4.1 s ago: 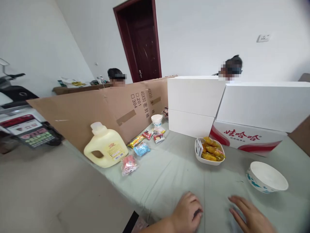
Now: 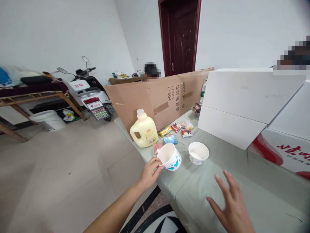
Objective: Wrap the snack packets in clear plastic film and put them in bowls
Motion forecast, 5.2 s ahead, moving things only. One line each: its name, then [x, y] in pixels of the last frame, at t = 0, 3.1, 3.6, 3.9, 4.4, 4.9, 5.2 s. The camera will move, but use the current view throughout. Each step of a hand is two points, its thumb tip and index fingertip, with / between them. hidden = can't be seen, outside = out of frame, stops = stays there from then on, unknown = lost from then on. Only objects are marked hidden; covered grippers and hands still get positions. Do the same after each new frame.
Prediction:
white paper bowl with turquoise pattern: [170, 157] [152, 149] stops
clear plastic bowl: hidden [189, 118] [210, 149] [199, 147] [186, 144] [204, 141] [223, 145]
bunch of film-wrapped snack packets: hidden [189, 115] [211, 143] [199, 144] [185, 145] stops
left hand: [162, 165]/[163, 167] [185, 121]/[185, 122] [203, 154]/[203, 156] [199, 158]/[196, 148] [175, 152]/[173, 146] [195, 151]/[195, 142] [189, 143]/[187, 135]

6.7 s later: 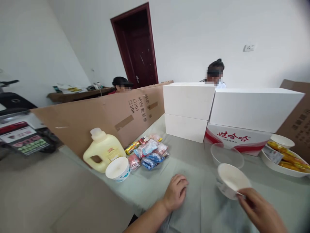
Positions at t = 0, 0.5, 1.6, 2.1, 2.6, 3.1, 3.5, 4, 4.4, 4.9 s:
white paper bowl with faint print: [233, 181] [279, 189] stops
light blue snack packet: hidden hidden [209, 204] [205, 205] [203, 205] [199, 204] [201, 207] [209, 187] [227, 157] [227, 157]
clear plastic film sheet: hidden hidden [211, 203] [195, 198] [219, 208] [199, 219] [204, 217] [204, 217] [206, 216] [200, 213]
left hand: [183, 185]/[188, 181] [146, 145]/[147, 141] [206, 214]/[204, 197] [193, 190]/[191, 190] [198, 199]/[202, 190] [196, 230]/outside [202, 220]/[204, 191] [198, 223]/[200, 193] [200, 219]/[203, 206] [188, 185]/[190, 181]
right hand: [237, 195]/[237, 192] [268, 229]/[266, 220] [263, 228]/[250, 220] [215, 210]/[210, 200] [230, 216]/[228, 202] outside [212, 219]/[205, 199] [221, 192]/[211, 182] [220, 176]/[216, 170] [210, 215]/[209, 197]

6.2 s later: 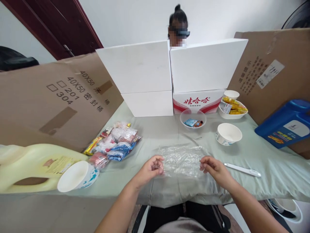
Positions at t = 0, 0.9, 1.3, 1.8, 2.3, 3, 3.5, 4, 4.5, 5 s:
clear plastic film sheet: [182, 162] [182, 166] [182, 167] [184, 167] [186, 166] [186, 164] [186, 163] [189, 168] [194, 179] [182, 165]
left hand: [164, 169]/[163, 160] [162, 161]/[162, 152] [183, 174]/[184, 161] [181, 177]/[181, 159] [161, 182]/[166, 177] [164, 157]/[165, 155] [178, 165]/[180, 157] [175, 169]/[173, 159] [189, 181]/[194, 180] [179, 180]/[180, 164]
right hand: [203, 162]/[200, 162] [202, 158]/[200, 156] [204, 156]/[203, 154] [187, 174]/[186, 159] [210, 189]/[206, 178] [209, 160]/[208, 161] [191, 167]/[190, 158] [205, 190]/[204, 167] [219, 207]/[211, 208] [181, 153]/[180, 155]

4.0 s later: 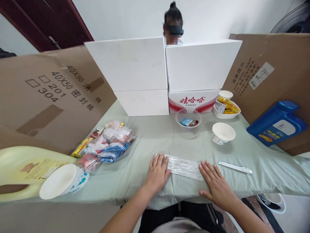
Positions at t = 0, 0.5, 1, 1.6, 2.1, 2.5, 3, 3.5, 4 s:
clear plastic film sheet: [184, 168] [189, 179] [177, 165] [180, 165] [181, 168] [181, 171] [178, 165] [178, 163] [176, 162]
left hand: [170, 169]/[169, 159] [184, 181]/[190, 180] [174, 181]/[176, 164] [175, 168]/[175, 166] [175, 169]/[179, 164] [178, 175]/[182, 169] [172, 169]/[176, 154] [177, 169]/[179, 163] [177, 170]/[178, 159]
right hand: [200, 189]/[199, 167] [214, 206]/[206, 207] [177, 153]/[176, 155] [183, 149]/[184, 144] [187, 201]/[178, 184] [188, 189]/[183, 189] [181, 159]/[181, 161] [181, 157]/[181, 159] [179, 167]/[177, 155]

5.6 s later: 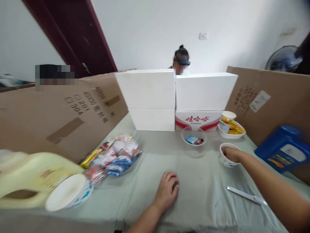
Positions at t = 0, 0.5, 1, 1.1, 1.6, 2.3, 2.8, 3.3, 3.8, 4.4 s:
reddish-brown snack packet: [130, 148] [130, 148] [139, 141] [154, 148] [187, 183] [187, 185] [184, 186] [182, 185] [181, 188] [178, 184]
clear plastic film sheet: hidden hidden [139, 141] [154, 146] [186, 181] [186, 183] [186, 187] [186, 186] [186, 192] [182, 205]
white utility knife: [247, 195] [247, 195] [247, 195] [238, 191] [209, 181] [245, 191] stops
left hand: [176, 186]/[180, 183] [147, 161]/[149, 155] [142, 147]/[141, 139] [155, 155]/[154, 146] [181, 192]/[181, 181] [180, 187]/[181, 190] [157, 187]/[156, 186] [168, 182]/[173, 177] [164, 205]/[168, 207] [177, 189]/[180, 175]

